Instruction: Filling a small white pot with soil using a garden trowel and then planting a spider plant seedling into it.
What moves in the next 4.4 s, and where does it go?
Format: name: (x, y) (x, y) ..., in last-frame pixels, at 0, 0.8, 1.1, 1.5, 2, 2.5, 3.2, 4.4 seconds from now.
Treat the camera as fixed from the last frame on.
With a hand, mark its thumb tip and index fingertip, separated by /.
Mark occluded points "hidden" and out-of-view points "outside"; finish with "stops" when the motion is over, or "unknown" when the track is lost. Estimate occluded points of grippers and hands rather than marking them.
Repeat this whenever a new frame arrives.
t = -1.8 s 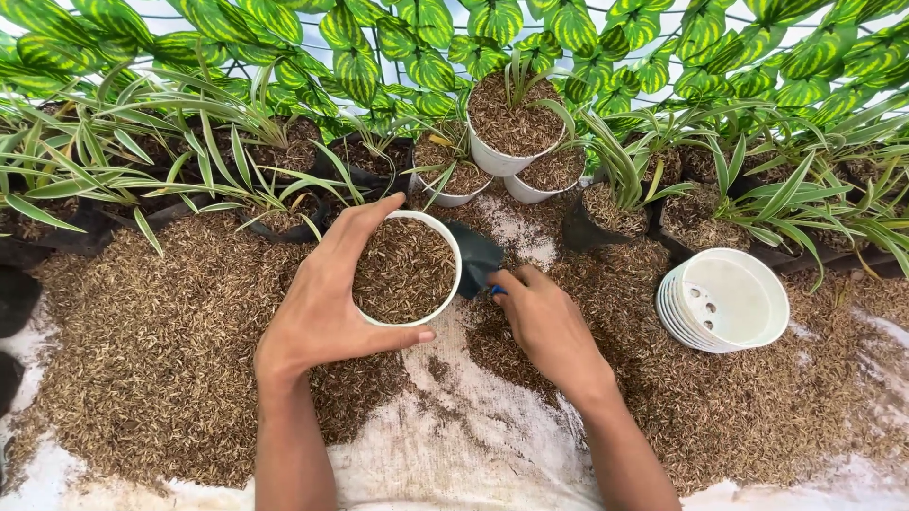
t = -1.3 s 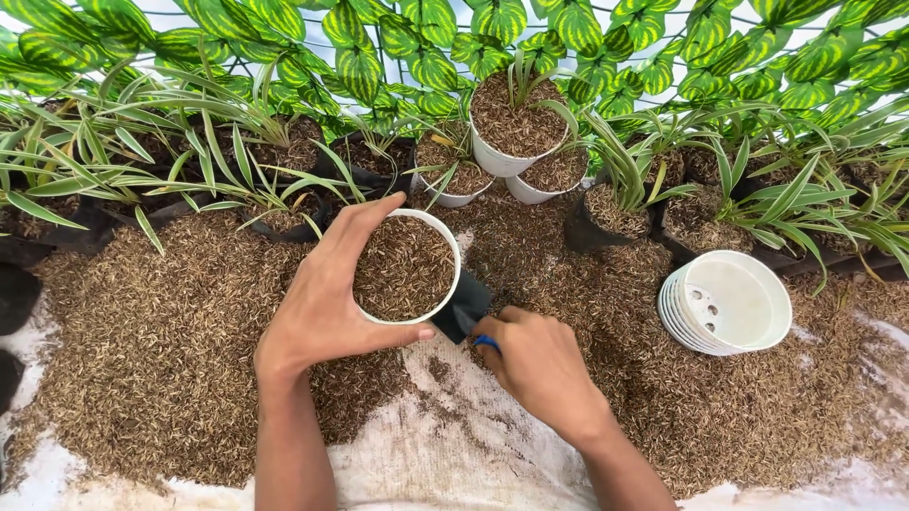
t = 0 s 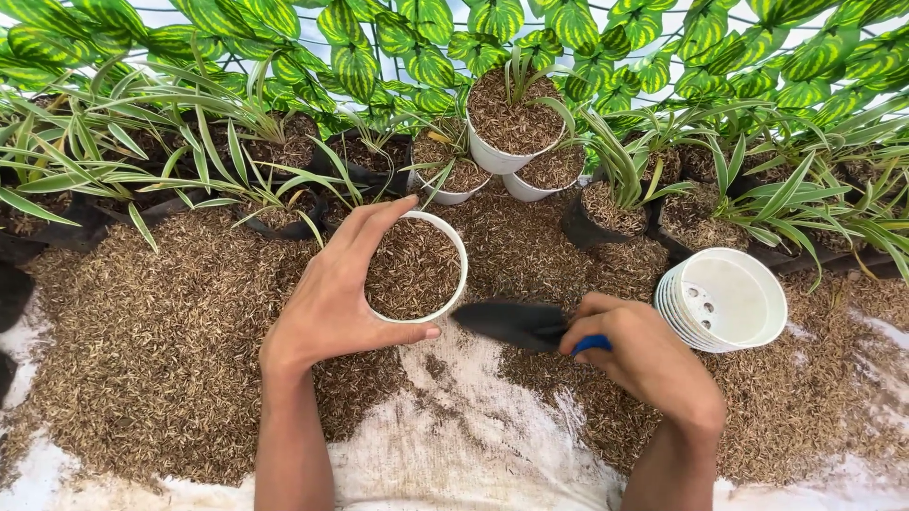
small white pot of soil: (413, 268) (433, 287) (474, 304) (483, 283) (486, 284) stops
garden trowel with blue handle: (540, 329) (576, 316) (595, 273) (589, 257) (587, 264) (585, 270) (592, 268) (575, 252)
left hand: (438, 338)/(413, 200) (429, 357)/(453, 227) (468, 368)/(483, 254) (489, 340)/(487, 229) (489, 340)/(487, 231) (498, 342)/(486, 234) (490, 355)/(479, 232) (490, 356)/(497, 239)
right hand: (588, 359)/(565, 349) (620, 355)/(598, 327) (613, 313)/(615, 284) (602, 285)/(618, 276) (609, 283)/(628, 278) (607, 288)/(619, 288) (610, 278)/(624, 311) (612, 294)/(600, 264)

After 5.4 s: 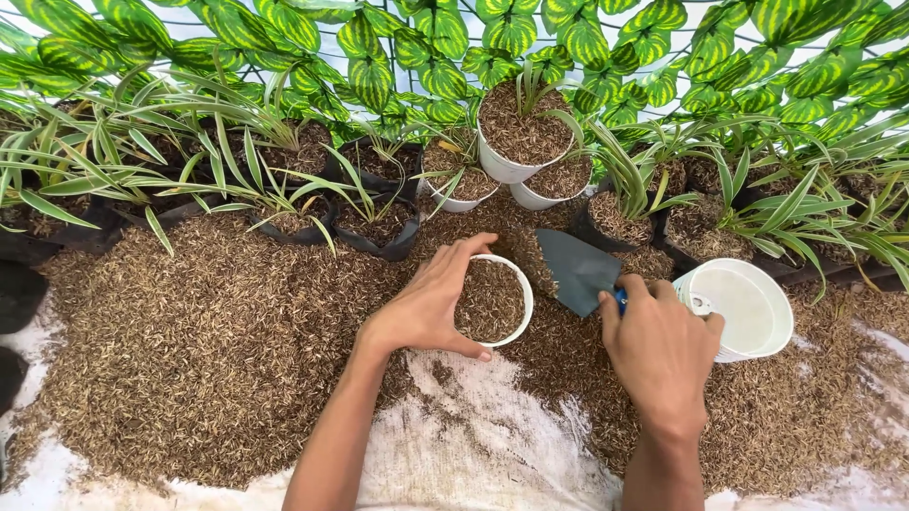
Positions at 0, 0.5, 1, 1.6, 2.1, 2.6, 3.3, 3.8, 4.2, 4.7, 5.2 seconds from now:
garden trowel with blue handle: (592, 281) (589, 258) (604, 253) (575, 268) (564, 275) (557, 296) (543, 294) (547, 305) (551, 300) stops
left hand: (479, 361)/(492, 234) (489, 364)/(485, 220) (492, 333)/(494, 241) (473, 238)/(518, 242) (456, 231)/(518, 248) stops
right hand: (605, 292)/(628, 284) (617, 280)/(623, 264) (581, 255)/(574, 278) (552, 268)/(552, 266) (543, 271)/(545, 277) (533, 290)/(531, 292) (521, 289)/(517, 289) (537, 299)/(533, 296) (537, 291)/(534, 289) (546, 286)/(547, 290) (539, 291)/(538, 294)

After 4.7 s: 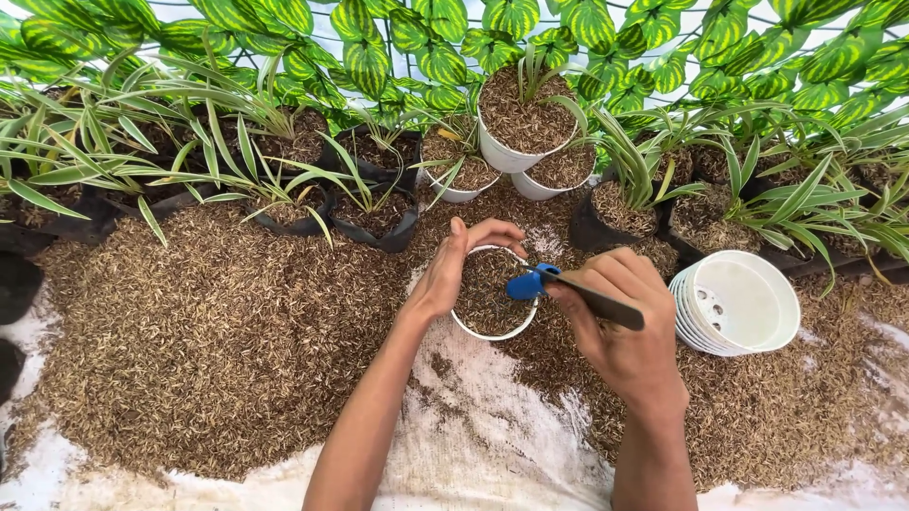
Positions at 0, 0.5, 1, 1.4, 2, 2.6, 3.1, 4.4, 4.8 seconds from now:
garden trowel with blue handle: (568, 291) (562, 293) (556, 289) (565, 289) (574, 287) (547, 309) (607, 271) (565, 255) (558, 252)
spider plant seedling: (365, 196) (365, 196) (365, 196) (365, 196) (365, 196) (365, 196) (354, 179) (464, 214) (495, 243)
left hand: (452, 217)/(523, 236) (454, 218)/(522, 236) (452, 218)/(522, 237) (453, 217)/(523, 237) (456, 217)/(522, 236) (460, 217)/(521, 237) (375, 210)/(381, 196) (453, 222)/(439, 171) (482, 246)/(475, 207)
right hand: (552, 278)/(552, 282) (544, 283)/(543, 286) (539, 275)/(535, 275) (551, 279)/(550, 289) (556, 276)/(558, 284) (537, 296)/(528, 293) (603, 260)/(613, 287) (570, 277)/(595, 241) (554, 278)/(556, 274)

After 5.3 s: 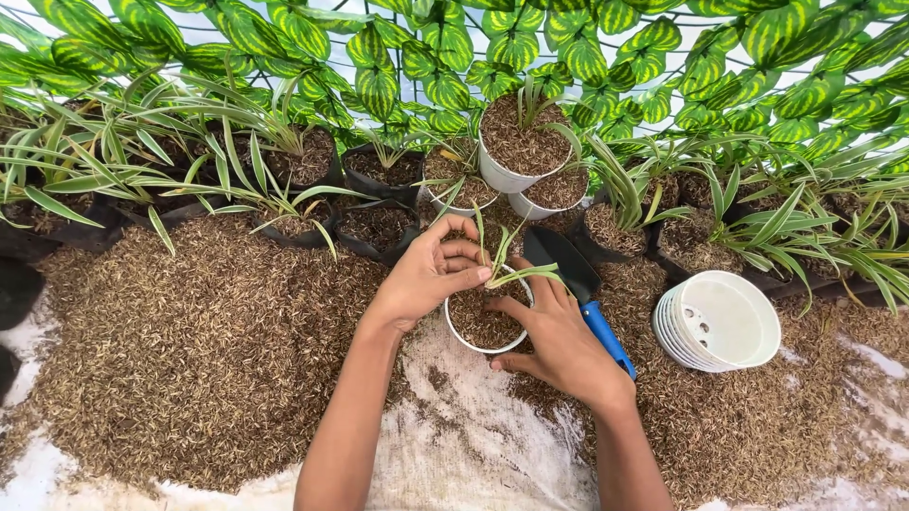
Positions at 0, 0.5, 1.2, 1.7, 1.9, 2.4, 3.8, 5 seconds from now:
left hand: (489, 274)/(476, 235) (493, 290)/(487, 236) (483, 282)/(509, 269) (481, 293)/(504, 270) (479, 294)/(509, 274) (480, 305)/(508, 284) (468, 330)/(494, 266) (472, 308)/(502, 244)
right hand: (495, 368)/(489, 309) (497, 356)/(488, 300) (494, 354)/(492, 307) (502, 352)/(493, 310) (508, 354)/(498, 303) (503, 358)/(504, 312) (497, 318)/(489, 291) (504, 305)/(496, 298)

